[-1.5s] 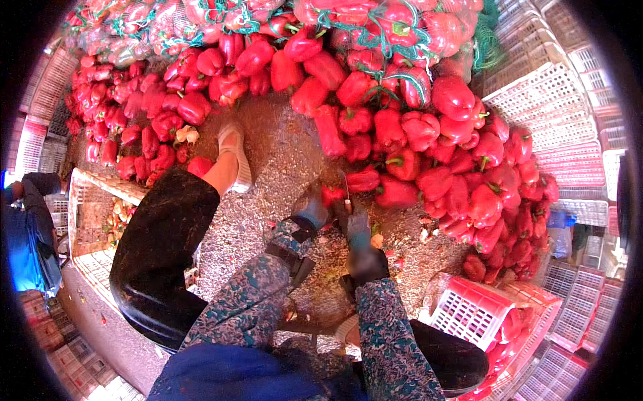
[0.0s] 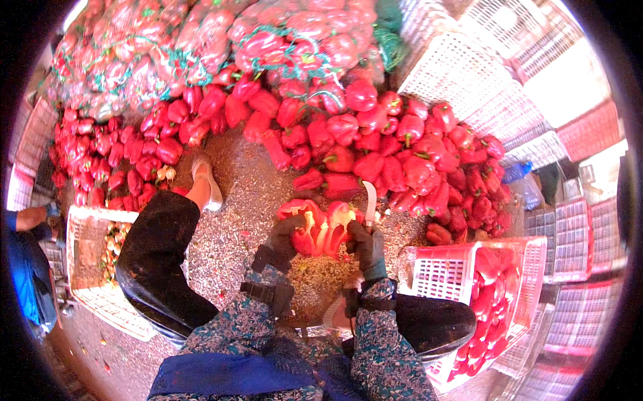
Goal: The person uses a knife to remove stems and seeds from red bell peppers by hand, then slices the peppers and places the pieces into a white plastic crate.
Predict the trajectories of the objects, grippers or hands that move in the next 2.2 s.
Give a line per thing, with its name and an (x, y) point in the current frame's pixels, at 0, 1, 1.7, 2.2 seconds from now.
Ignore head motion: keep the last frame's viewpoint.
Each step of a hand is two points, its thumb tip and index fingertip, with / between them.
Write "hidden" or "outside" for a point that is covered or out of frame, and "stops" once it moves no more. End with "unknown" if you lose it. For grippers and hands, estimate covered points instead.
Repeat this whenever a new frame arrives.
red bell pepper: (320, 228) (324, 239) (362, 261) (313, 278)
curved-blade knife: (371, 205) (410, 240) (402, 241) (329, 254)
left hand: (303, 221)/(312, 212) (290, 223)/(311, 216) (339, 270)/(350, 243) (319, 250)/(328, 239)
right hand: (355, 224)/(356, 225) (381, 264)/(369, 261) (389, 264)/(372, 259) (316, 280)/(317, 280)

